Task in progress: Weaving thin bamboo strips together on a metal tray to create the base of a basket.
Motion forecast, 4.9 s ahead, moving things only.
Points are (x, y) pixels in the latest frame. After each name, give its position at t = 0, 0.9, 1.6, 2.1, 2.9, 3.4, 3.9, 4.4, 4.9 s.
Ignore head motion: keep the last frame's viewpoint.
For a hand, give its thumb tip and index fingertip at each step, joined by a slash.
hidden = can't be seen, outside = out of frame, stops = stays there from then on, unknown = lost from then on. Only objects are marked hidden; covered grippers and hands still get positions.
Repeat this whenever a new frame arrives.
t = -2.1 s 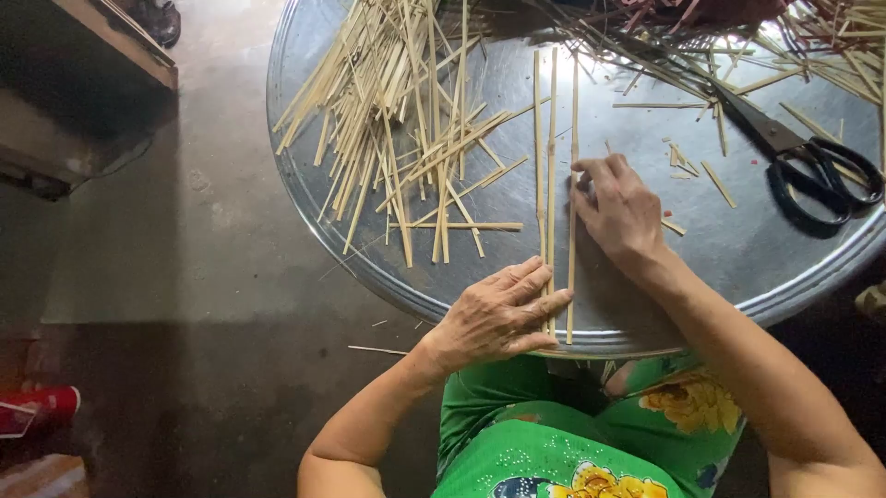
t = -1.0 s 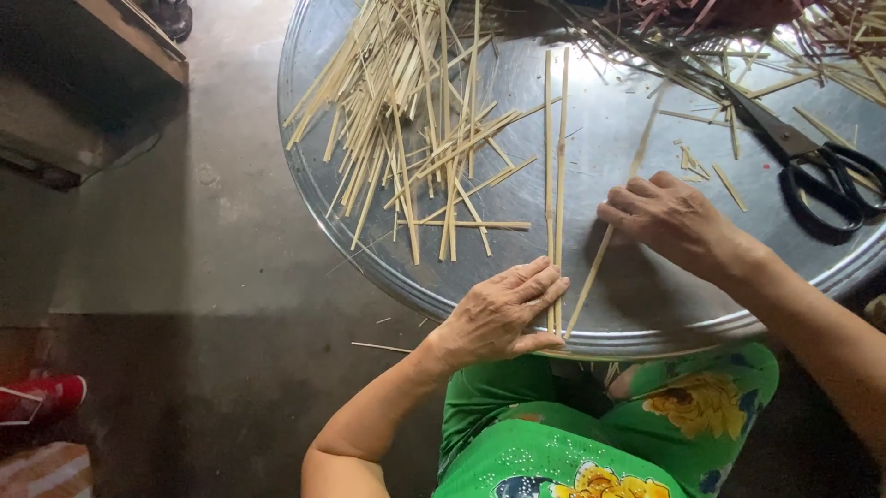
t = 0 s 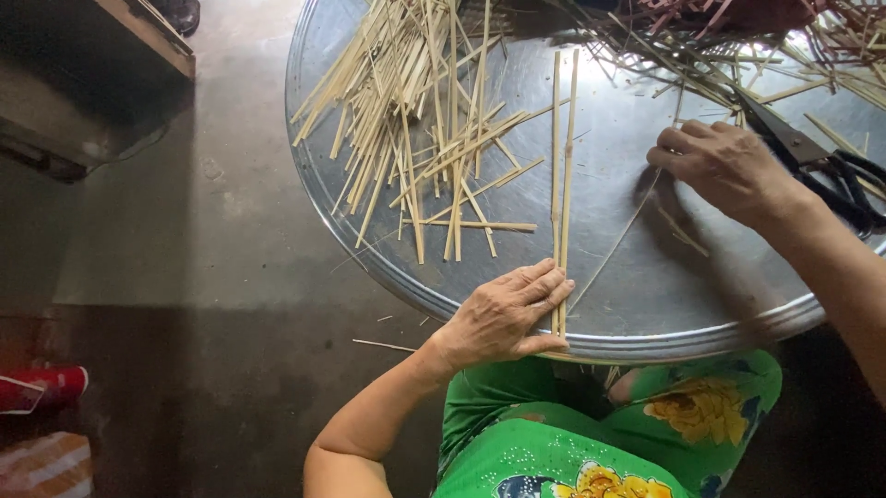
thin bamboo strip: (645, 198) (607, 182) (590, 191) (588, 191) stops
left hand: (570, 348)/(572, 282) (574, 347)/(577, 284) (578, 347)/(589, 300) stops
right hand: (683, 157)/(658, 157) (599, 213)/(606, 170) (589, 212)/(586, 172) (582, 229)/(581, 205) (574, 241)/(571, 215) (575, 241)/(568, 217) (579, 243)/(565, 221) (580, 250)/(564, 220) (571, 204)/(577, 159)

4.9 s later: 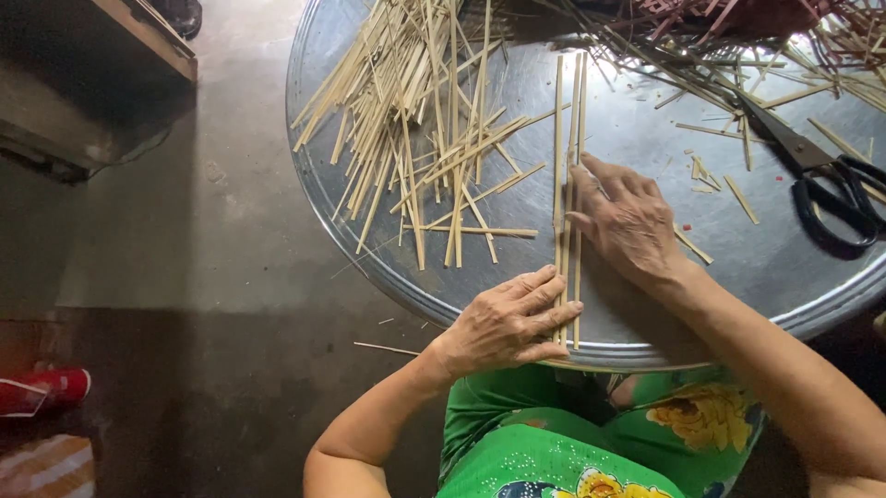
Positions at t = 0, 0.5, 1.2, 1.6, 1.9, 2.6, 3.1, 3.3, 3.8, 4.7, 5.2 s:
left hand: (576, 352)/(582, 308) (574, 352)/(582, 307) (574, 352)/(583, 307) (571, 340)/(582, 283) (562, 302)/(578, 264) (558, 293)/(575, 268) (556, 290)/(583, 274) (556, 290)/(583, 274) (564, 295)/(582, 267) (567, 279)/(565, 271) (571, 282)/(572, 269)
right hand: (569, 212)/(575, 167) (557, 217)/(559, 169) stops

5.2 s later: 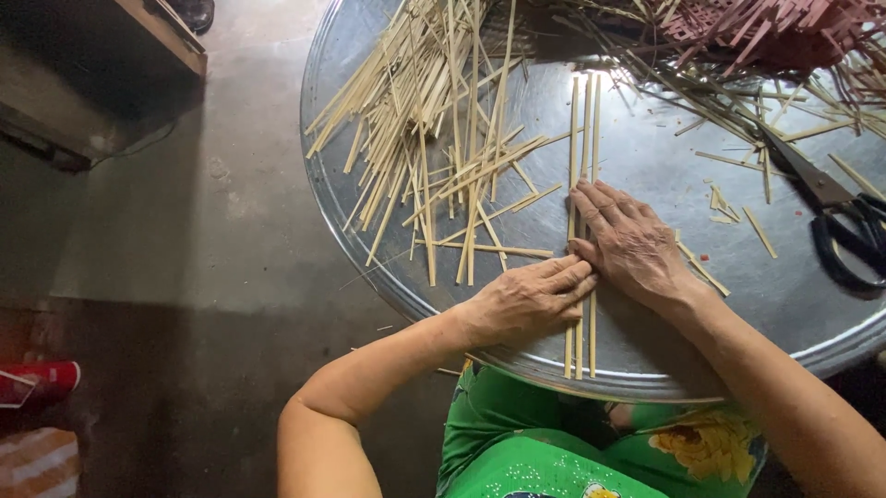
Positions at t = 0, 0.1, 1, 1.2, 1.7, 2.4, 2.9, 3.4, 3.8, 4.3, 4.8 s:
thin bamboo strip: hidden hidden hidden (491, 141) (483, 82) (486, 90) (489, 97) (463, 75) (505, 102) (512, 166) (703, 127)
left hand: (587, 308)/(588, 294) (585, 307)/(586, 295) (582, 312)/(574, 300) (580, 310)/(572, 300) (575, 309)/(595, 279) (578, 311)/(596, 276) (578, 307)/(595, 274) (578, 312)/(593, 275) (580, 314)/(595, 276) (575, 309)/(580, 298) (581, 314)/(595, 282)
right hand: (574, 239)/(573, 189) (574, 238)/(572, 189) (493, 136)/(494, 137) (471, 135)/(476, 132) (499, 49)/(506, 45) outside (465, 99)/(465, 97) (421, 66)/(410, 79) (477, 106)/(485, 116) (505, 172)/(498, 169) (676, 147)/(647, 137)

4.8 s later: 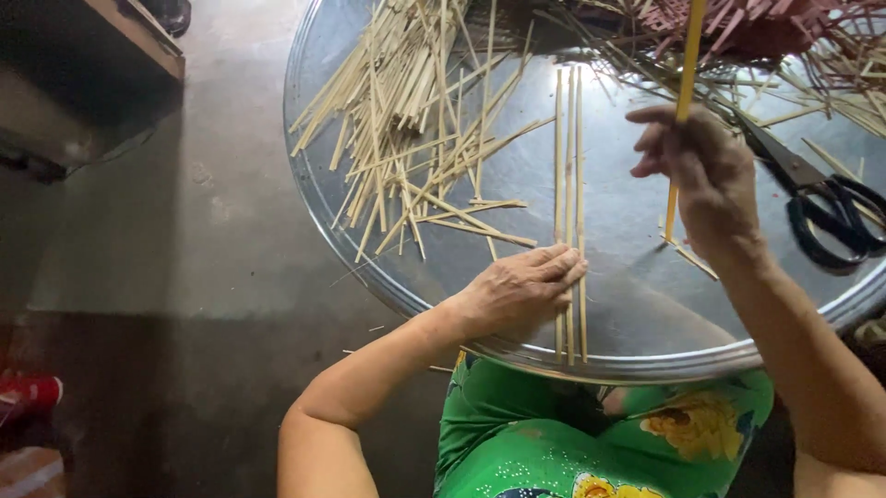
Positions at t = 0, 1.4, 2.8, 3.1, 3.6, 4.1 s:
thin bamboo strip: (684, 111) (734, 204) (666, 224) (654, 223) (608, 196) (599, 194)
left hand: (572, 302)/(585, 269) (575, 299)/(589, 266) (571, 294)/(589, 270) (574, 298)/(588, 264) (572, 295)/(591, 267) (580, 301)/(609, 284)
right hand: (659, 132)/(631, 122) (696, 180)/(682, 166) (679, 227)/(670, 209) (653, 197)/(648, 186) (610, 158)/(614, 146) (598, 161)/(604, 152)

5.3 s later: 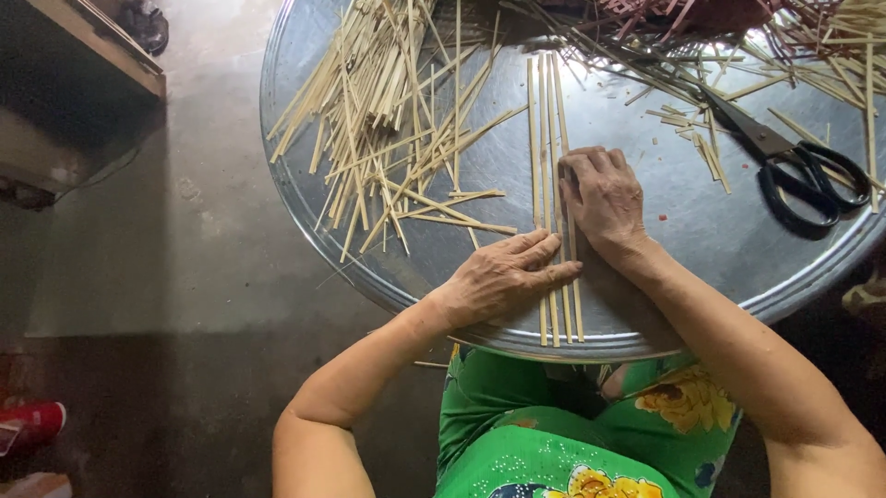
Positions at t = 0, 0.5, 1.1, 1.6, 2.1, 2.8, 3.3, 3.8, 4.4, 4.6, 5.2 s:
thin bamboo strip: hidden hidden hidden hidden hidden hidden hidden hidden (415, 111) (399, 94) (540, 92)
left hand: (551, 281)/(584, 266) (550, 280)/(583, 266) (560, 282)/(581, 269) (571, 282)/(570, 271) (563, 274)/(559, 271) (550, 267)/(577, 259) (551, 271)/(572, 260) (551, 273)/(572, 261) (546, 270)/(569, 259) (549, 271)/(566, 261) (558, 280)/(570, 264)
right hand: (564, 182)/(564, 161) (567, 184)/(565, 168) (550, 215)/(533, 196) (549, 216)/(526, 191) (544, 215)/(530, 195) (450, 112)/(456, 117) (430, 93)/(421, 84) (429, 97)/(434, 89) (406, 94)/(406, 87) (400, 79)/(400, 72) (555, 104)/(550, 109)

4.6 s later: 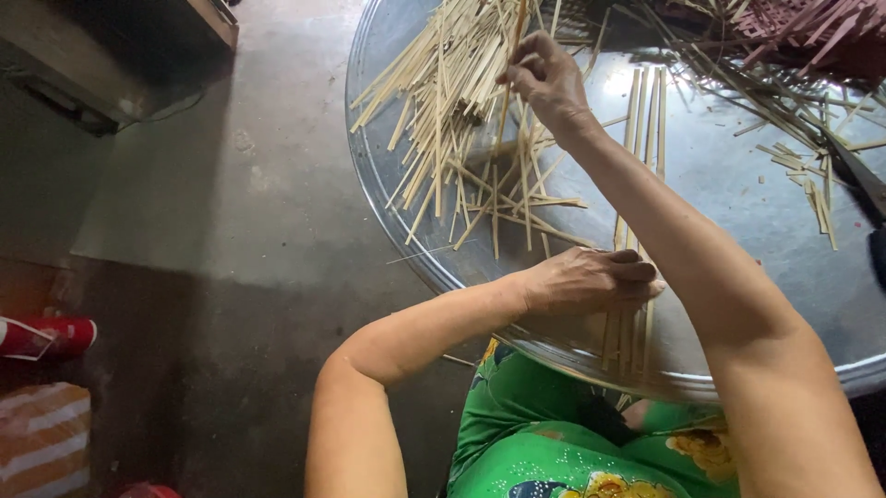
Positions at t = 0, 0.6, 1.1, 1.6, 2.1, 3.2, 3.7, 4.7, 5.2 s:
thin bamboo strip: (508, 83) (654, 105) (649, 98) (647, 100) (649, 84) (651, 77) (692, 67) (627, 180) (618, 229)
left hand: (627, 294)/(651, 288) (644, 306)/(659, 291) stops
right hand: (512, 68)/(515, 61) (669, 120)/(659, 125) (640, 123)/(650, 125) (637, 120)/(653, 120) (658, 96)/(668, 95) (654, 100)/(661, 105) (714, 37)/(708, 43) (699, 191)/(689, 182) (690, 242)/(682, 233)

